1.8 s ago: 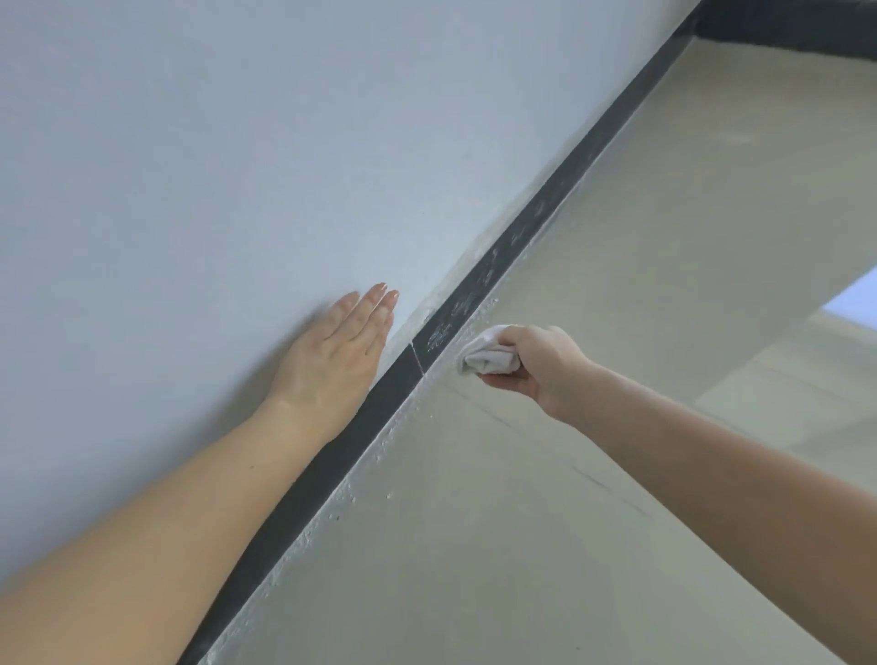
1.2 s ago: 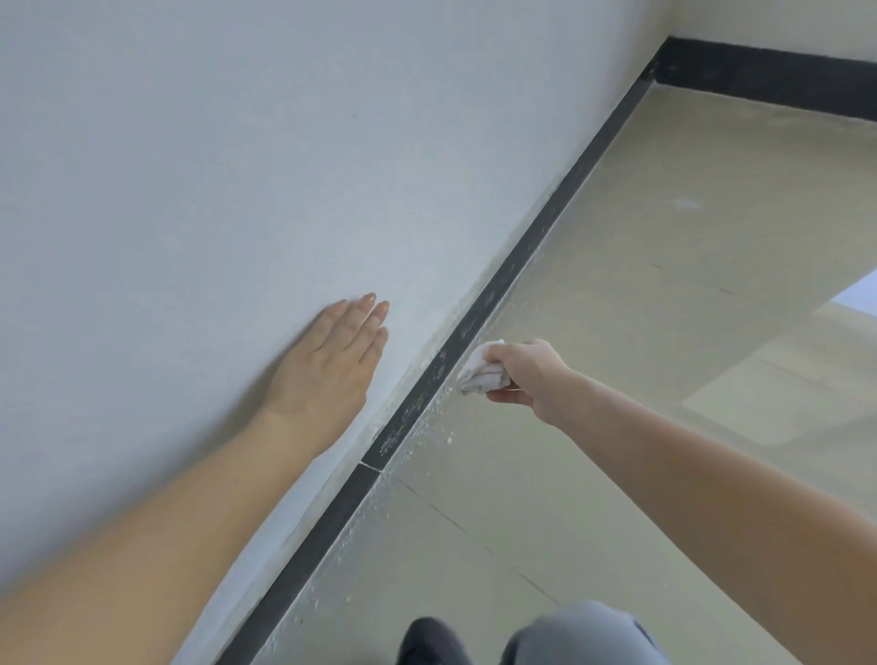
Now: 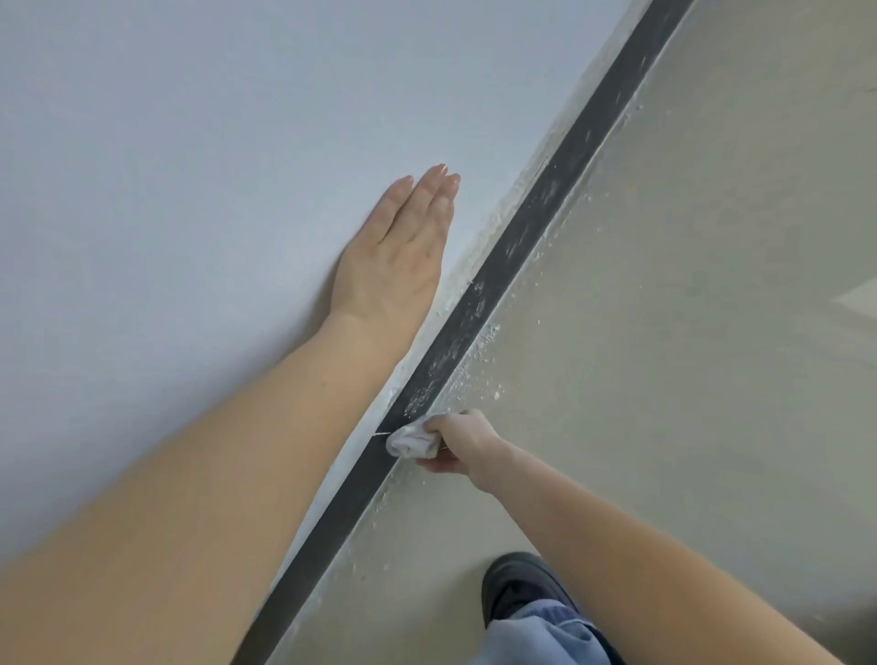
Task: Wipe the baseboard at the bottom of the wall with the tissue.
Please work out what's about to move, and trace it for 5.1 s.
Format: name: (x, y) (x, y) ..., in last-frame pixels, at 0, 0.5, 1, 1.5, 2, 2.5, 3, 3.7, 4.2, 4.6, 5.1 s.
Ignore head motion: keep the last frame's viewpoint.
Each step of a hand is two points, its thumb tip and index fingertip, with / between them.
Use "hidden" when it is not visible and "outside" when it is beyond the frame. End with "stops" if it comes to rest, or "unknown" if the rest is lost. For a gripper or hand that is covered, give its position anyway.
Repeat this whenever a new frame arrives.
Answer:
crumpled white tissue: (412, 440) (458, 359) (412, 433) (450, 397) (442, 358) (406, 444) (526, 275) (459, 323) (463, 351) (460, 357) (456, 365)
left hand: (431, 262)/(469, 191) (408, 275)/(440, 196) (394, 273)/(435, 195) (390, 273)/(438, 196) (394, 276)/(436, 200) (394, 280)/(434, 201) (409, 290)/(443, 210) (412, 290)/(446, 214) (410, 284)/(447, 207) (409, 286)/(445, 203) (437, 262)/(470, 185)
right hand: (429, 431)/(430, 432) (467, 359)/(462, 353) (422, 423)/(426, 420) (473, 384)/(465, 393) (455, 363)/(447, 357) (421, 429)/(425, 425) (540, 277)/(529, 270) (473, 317)/(471, 312) (475, 340)/(469, 342) unknown

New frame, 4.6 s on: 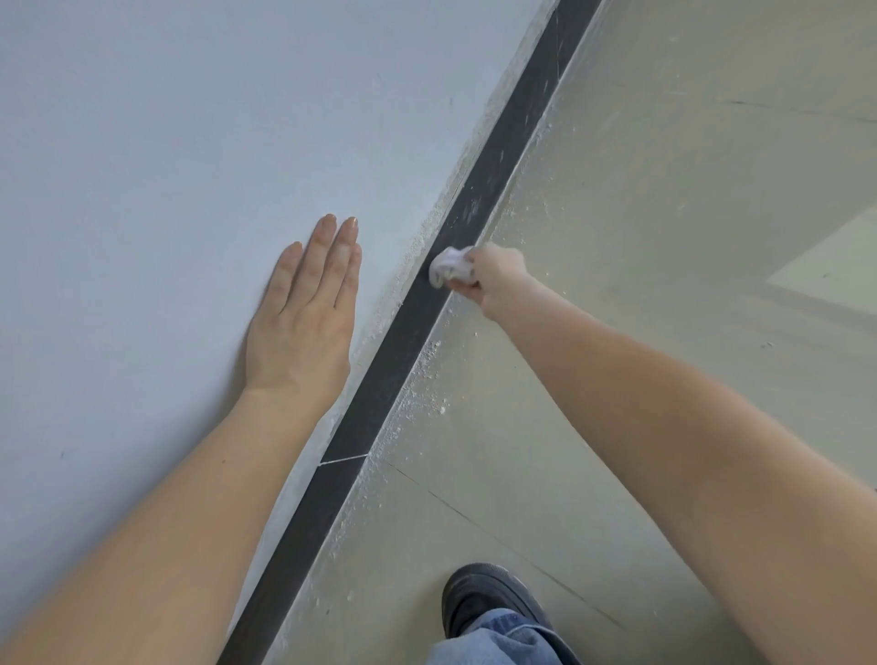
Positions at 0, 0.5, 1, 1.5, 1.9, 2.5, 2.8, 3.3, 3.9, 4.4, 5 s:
crumpled white tissue: (400, 377) (397, 385) (499, 235) (411, 308) (502, 181) (473, 205) (529, 177) (465, 235) (449, 290) (525, 171) (527, 126)
left hand: (333, 315)/(356, 233) (358, 289)/(378, 214) (356, 288)/(379, 215) (358, 281)/(381, 213) (380, 265)/(389, 181) (430, 154)/(456, 69) (448, 138)/(470, 53) (443, 139)/(461, 63) (445, 128)/(454, 63) (443, 129)/(447, 62) (449, 122)/(467, 45)

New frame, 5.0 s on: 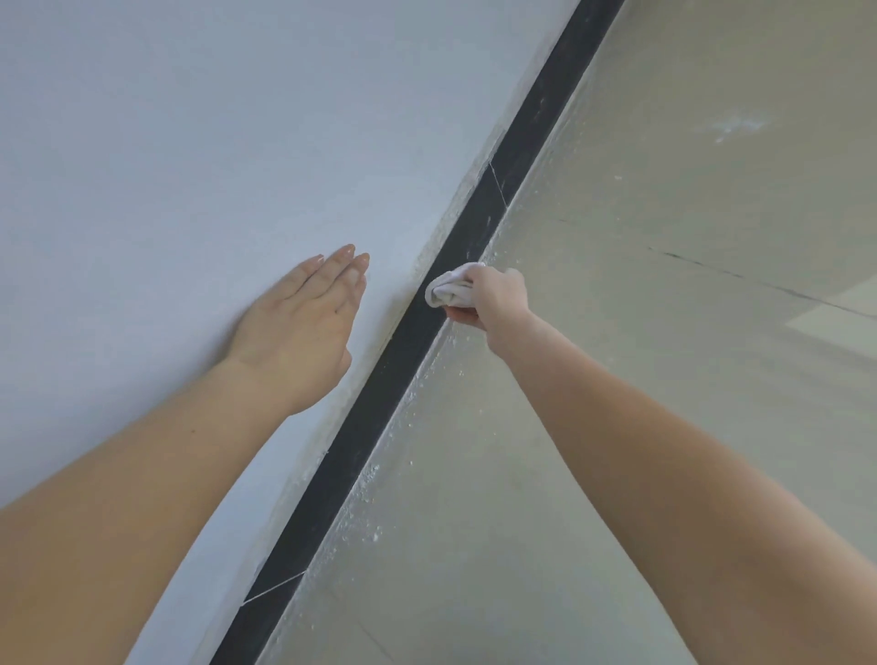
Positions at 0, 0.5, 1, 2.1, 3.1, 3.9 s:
crumpled white tissue: (451, 288) (514, 298) (462, 319) (525, 207) (470, 286) (558, 149)
left hand: (350, 322)/(369, 251) (404, 249)/(422, 177) (425, 201)/(448, 133) (458, 137)/(484, 58) (450, 121)/(486, 54) (452, 118)/(487, 55)
right hand: (459, 288)/(459, 283) (524, 278)/(521, 283) (473, 299)/(469, 300) (542, 189)/(532, 197) (481, 268)/(476, 279) (569, 145)/(564, 151)

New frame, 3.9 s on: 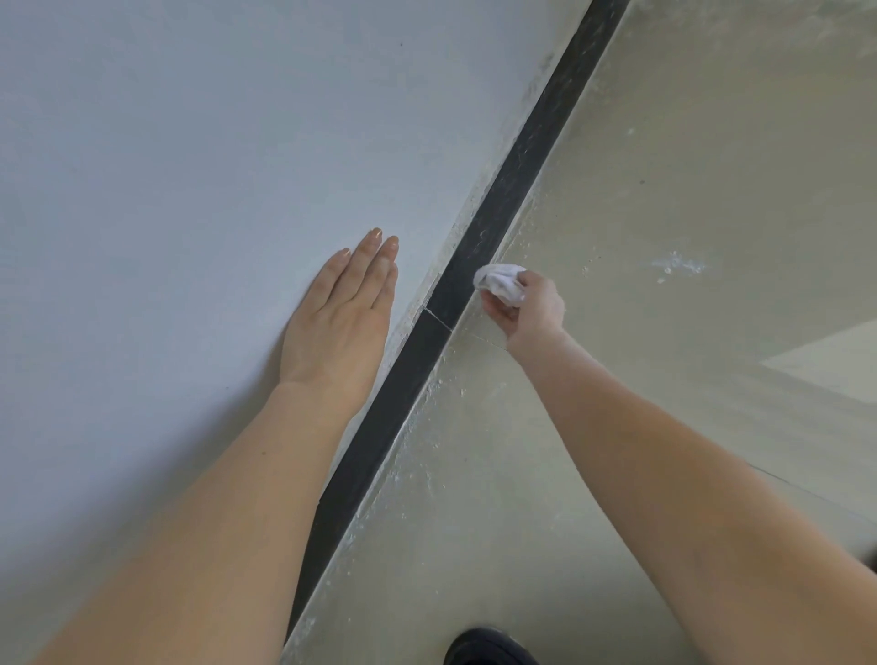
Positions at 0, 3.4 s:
crumpled white tissue: (500, 282) (548, 161)
left hand: (364, 312)/(404, 238) (443, 204)/(479, 122)
right hand: (510, 283)/(507, 282) (560, 157)/(548, 158)

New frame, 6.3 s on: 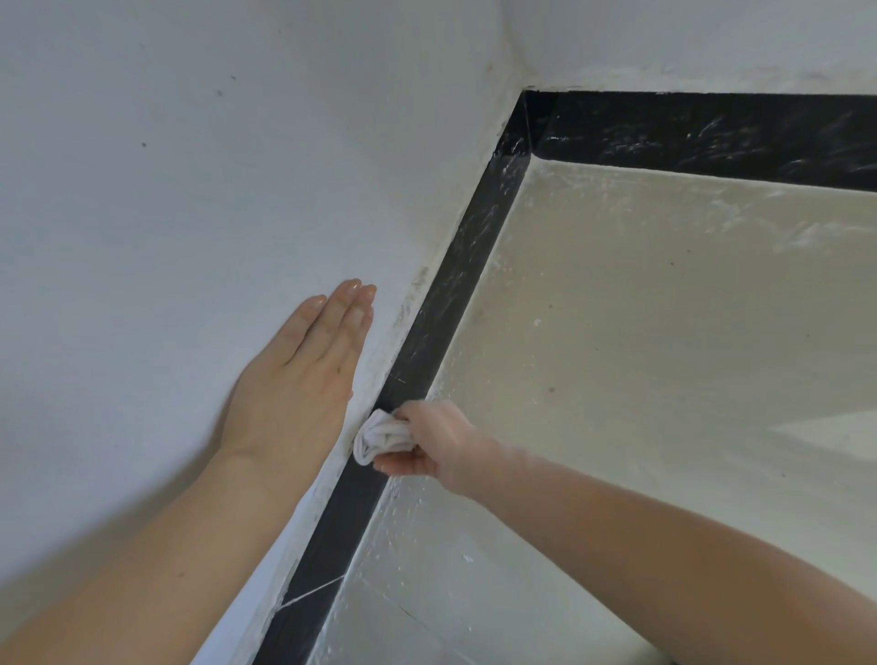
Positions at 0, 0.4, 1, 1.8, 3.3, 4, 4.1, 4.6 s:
crumpled white tissue: (381, 436) (455, 287) (445, 316) (355, 543) (536, 238) (537, 150) (536, 164) (535, 139)
left hand: (361, 373)/(377, 298) (355, 368)/(371, 295) (355, 370)/(367, 295) (359, 366)/(374, 289) (427, 222)/(442, 154) (452, 180)/(466, 112) (449, 180)/(466, 117) (442, 187)/(471, 115)
right hand: (398, 424)/(377, 436) (469, 286)/(457, 285) (452, 310)/(449, 308) (365, 521)/(362, 512) (538, 225)/(540, 220) (556, 138)/(556, 142) (556, 159)/(555, 172) (539, 128)/(525, 147)

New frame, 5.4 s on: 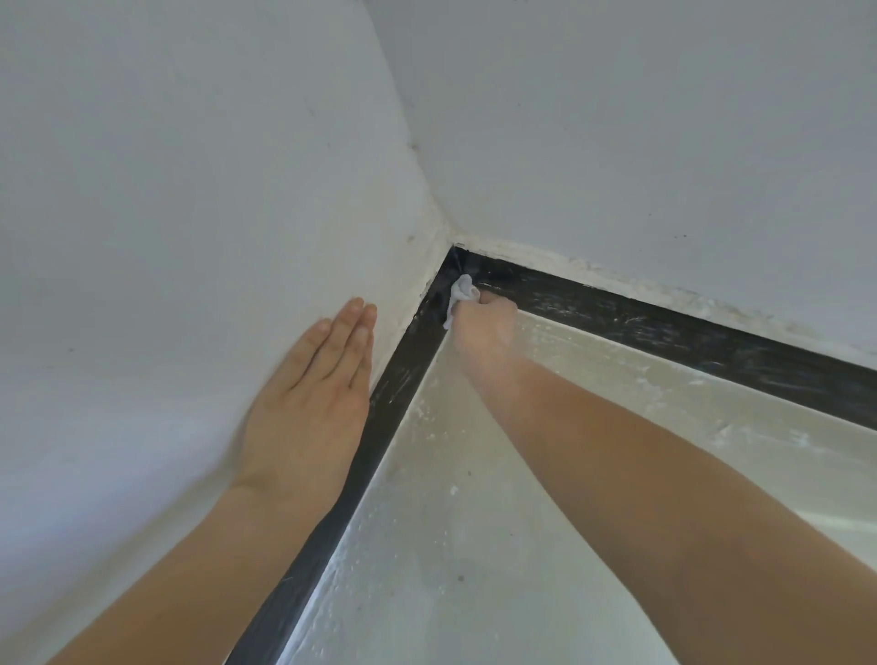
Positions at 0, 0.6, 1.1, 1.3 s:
crumpled white tissue: (460, 296) (451, 292) (429, 366) (425, 353)
left hand: (349, 396)/(381, 313) (346, 396)/(378, 315) (368, 408)/(363, 320) (344, 427)/(345, 348)
right hand: (468, 314)/(464, 309) (448, 307)/(448, 288) (422, 375)/(423, 364) (414, 364)/(419, 354)

